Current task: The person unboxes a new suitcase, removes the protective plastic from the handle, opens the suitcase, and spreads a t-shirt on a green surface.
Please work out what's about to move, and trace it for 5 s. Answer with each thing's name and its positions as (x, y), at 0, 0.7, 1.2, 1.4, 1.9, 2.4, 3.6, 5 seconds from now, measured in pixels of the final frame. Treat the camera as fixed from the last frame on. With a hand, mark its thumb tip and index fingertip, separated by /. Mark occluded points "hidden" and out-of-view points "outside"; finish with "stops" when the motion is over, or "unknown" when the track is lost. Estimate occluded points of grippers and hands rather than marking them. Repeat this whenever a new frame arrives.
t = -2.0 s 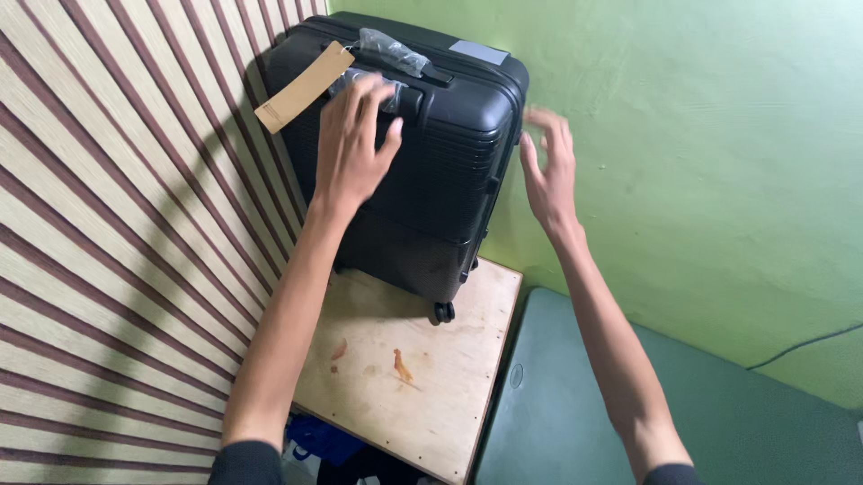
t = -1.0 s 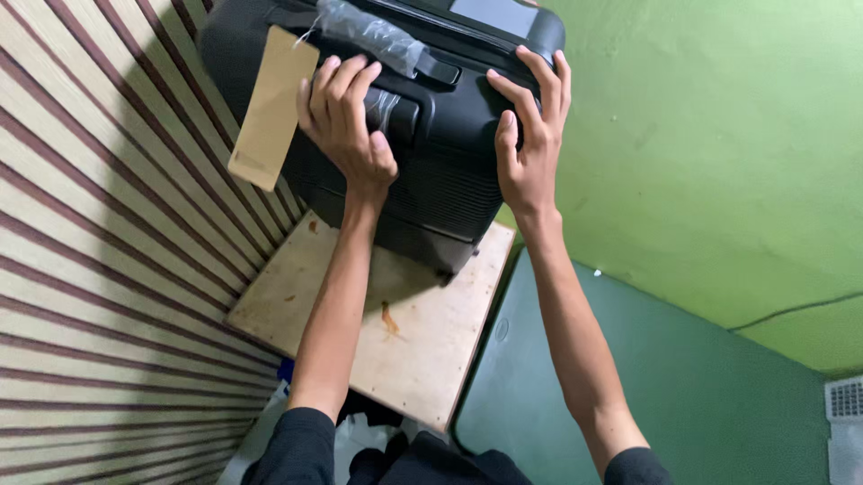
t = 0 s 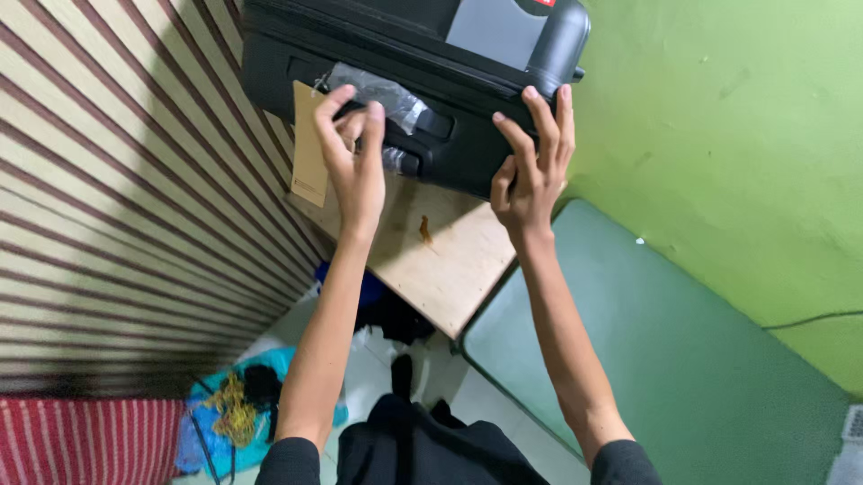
black hard-shell suitcase: (411, 81) (441, 200) (477, 253) (478, 255) (485, 253) (527, 254) (644, 277) (670, 306)
left hand: (377, 112)/(352, 89) (419, 283)/(403, 282) (468, 363)/(450, 361) (475, 371)/(455, 371) (481, 378)/(465, 375) (447, 406)/(443, 396) (657, 381)/(663, 330) (614, 383)/(601, 375)
right hand: (516, 155)/(501, 118) (505, 304)/(519, 292) (499, 377)/(475, 370) (495, 365)/(478, 370) (501, 365)/(490, 371) (575, 374)/(561, 379) (744, 364)/(742, 359) (793, 389)/(807, 365)

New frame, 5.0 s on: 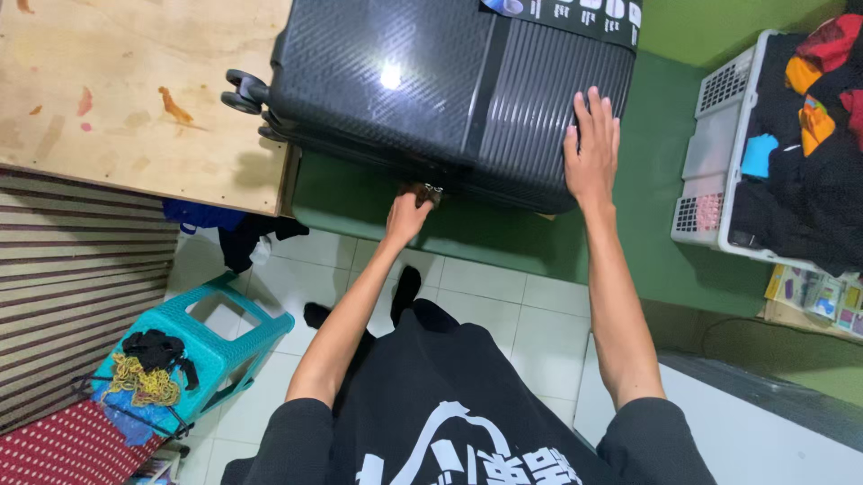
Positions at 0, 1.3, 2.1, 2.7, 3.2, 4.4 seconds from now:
black hard-shell suitcase: (452, 88) (503, 89) (491, 91) (488, 92) (487, 88) (487, 96)
left hand: (433, 200)/(424, 196) (460, 198)/(453, 202) (455, 196)/(450, 198) (449, 189)/(442, 191) (435, 188)/(429, 191) (432, 186)/(424, 191)
right hand: (571, 131)/(579, 96) (582, 181)/(584, 178) (469, 193)/(475, 190) (482, 195)/(475, 197) (481, 196)/(474, 205) (489, 197)/(483, 213)

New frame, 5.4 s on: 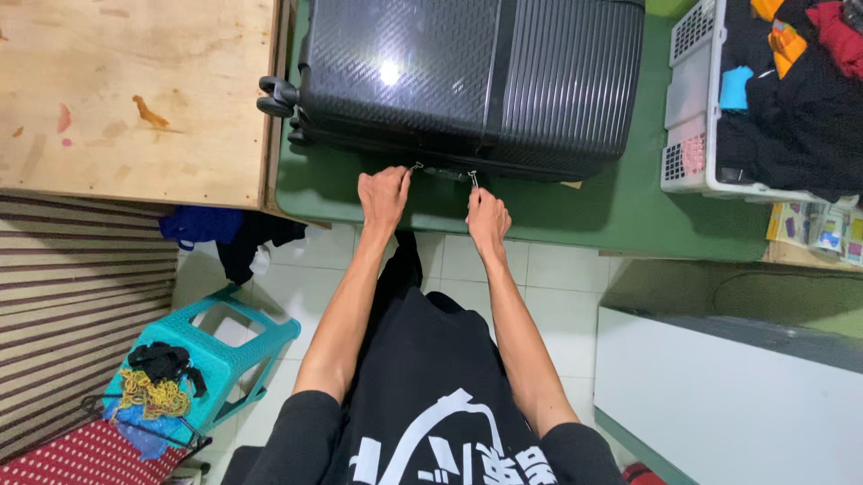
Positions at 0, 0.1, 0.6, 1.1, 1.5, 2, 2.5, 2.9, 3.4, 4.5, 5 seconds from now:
black hard-shell suitcase: (465, 78) (465, 77) (466, 77) (466, 79) (467, 77) (470, 74) (472, 68) (472, 67) (459, 61) (436, 85) (450, 96)
left hand: (408, 168)/(403, 174) (408, 170)/(402, 177) (391, 167)/(387, 173) (377, 163)/(374, 170) (356, 158)/(353, 163) (334, 158)/(332, 163) (314, 153)/(313, 163) (310, 151)/(308, 163) (302, 155)/(297, 165) (298, 172)/(292, 173) (304, 176)/(294, 175)
right hand: (476, 184)/(470, 203) (476, 184)/(471, 204) (478, 184)/(472, 204) (480, 184)/(475, 206) (479, 184)/(474, 204) (479, 185)/(479, 199) (479, 185)/(480, 200) (481, 188)/(482, 199) (473, 188)/(469, 211) (313, 142)/(300, 112) (329, 160)/(321, 138)

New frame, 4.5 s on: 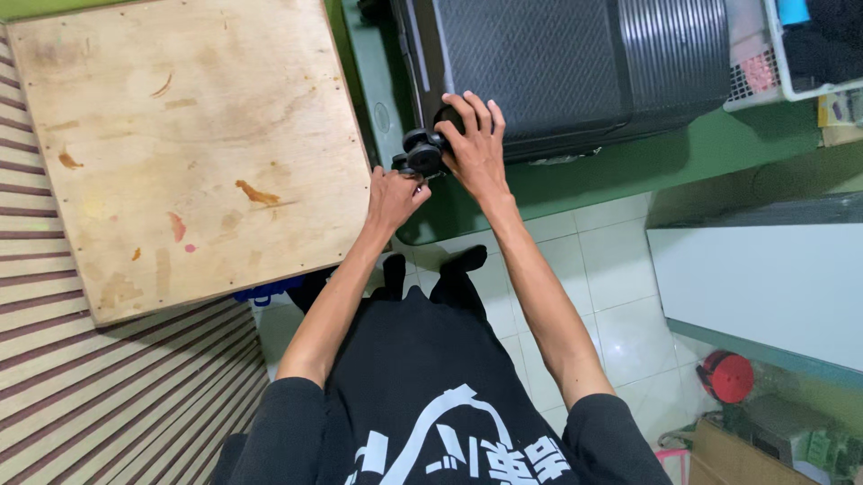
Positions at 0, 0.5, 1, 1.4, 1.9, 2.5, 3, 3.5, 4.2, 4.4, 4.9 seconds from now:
black hard-shell suitcase: (560, 65) (575, 71) (572, 83) (566, 88) (555, 90) (550, 93) (559, 103) (565, 109) (589, 119) (583, 110) (582, 109)
left hand: (426, 186)/(419, 188) (429, 187)/(418, 189) (454, 196)/(444, 196) (459, 201)/(450, 200) (462, 200)/(449, 199) (475, 200)/(461, 200) (483, 190)/(471, 193) (474, 181)/(461, 185) (449, 154)/(437, 156) (429, 142)/(415, 146) (417, 153)/(396, 98)
right hand: (446, 154)/(439, 129) (467, 166)/(465, 146) (506, 183)/(498, 170) (516, 190)/(507, 180) (518, 195)/(512, 188) (543, 208)/(535, 201) (569, 215)/(555, 209) (582, 224)/(565, 217) (602, 247)/(594, 230) (600, 227)/(599, 208) (575, 198)/(629, 187)

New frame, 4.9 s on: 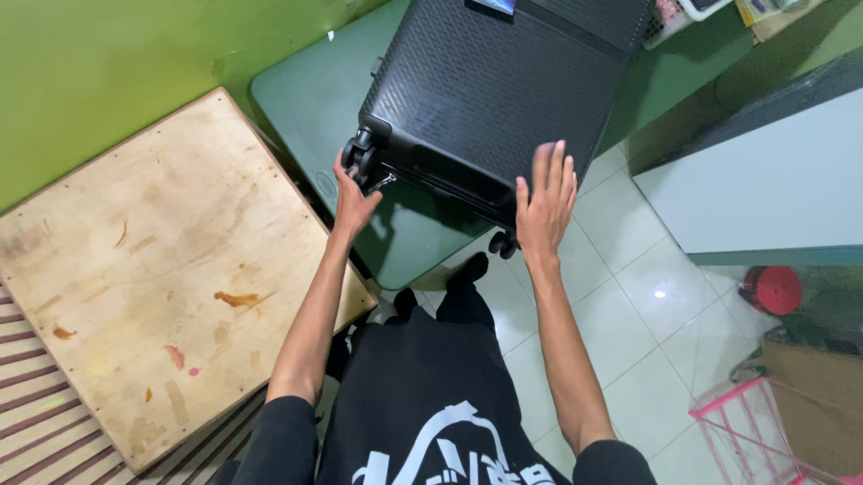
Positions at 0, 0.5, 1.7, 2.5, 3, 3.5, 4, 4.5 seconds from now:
black hard-shell suitcase: (499, 94) (501, 98) (519, 92) (511, 89) (512, 95) (510, 93) (519, 72) (514, 56)
left hand: (378, 190)/(341, 152) (371, 185)/(358, 140) (379, 172)/(383, 161) (390, 188)/(385, 189) (387, 178)/(384, 180) (391, 172)/(388, 171) (402, 167)/(404, 159) (403, 153)/(397, 156)
right hand: (523, 176)/(565, 146) (536, 170)/(561, 138) (583, 156)/(599, 122) (595, 140)/(593, 110) (594, 137)/(593, 110) (585, 143)/(585, 114) (439, 171)/(439, 171) (434, 168)/(429, 174)

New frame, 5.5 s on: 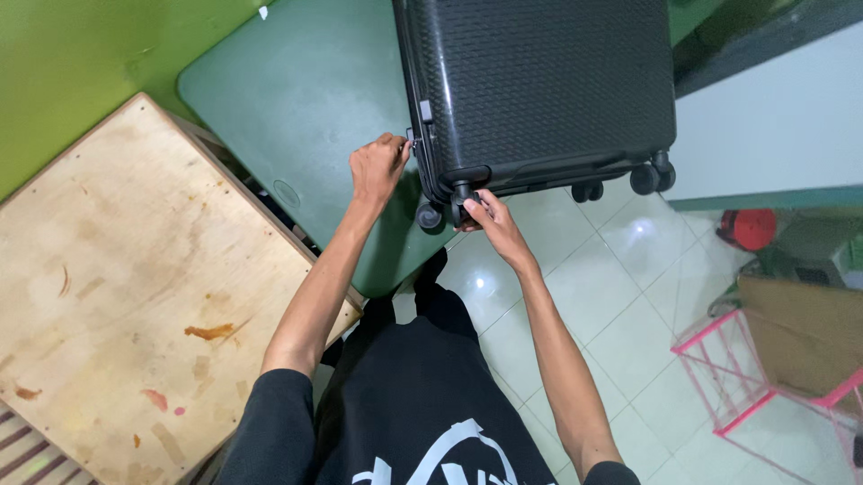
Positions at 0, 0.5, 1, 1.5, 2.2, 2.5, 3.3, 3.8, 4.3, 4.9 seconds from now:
black hard-shell suitcase: (537, 81) (534, 76) (545, 57) (594, 18) (585, 30) (589, 26) outside outside outside (605, 1)
left hand: (409, 143)/(401, 147) (413, 141)/(408, 126) (498, 138)/(487, 86) (546, 138)/(541, 91) (517, 113)/(501, 73) (513, 118)/(492, 75) (672, 47)/(664, 9) (625, 76)/(615, 43) (648, 63)/(622, 54) (639, 72)/(616, 58)
right hand: (469, 201)/(460, 201) (490, 202)/(509, 181) (564, 155)/(611, 120) (608, 133)/(635, 91) (659, 111)/(669, 60) (683, 94)/(703, 35) (716, 35)/outside outside outside (661, 20)/(656, 22)

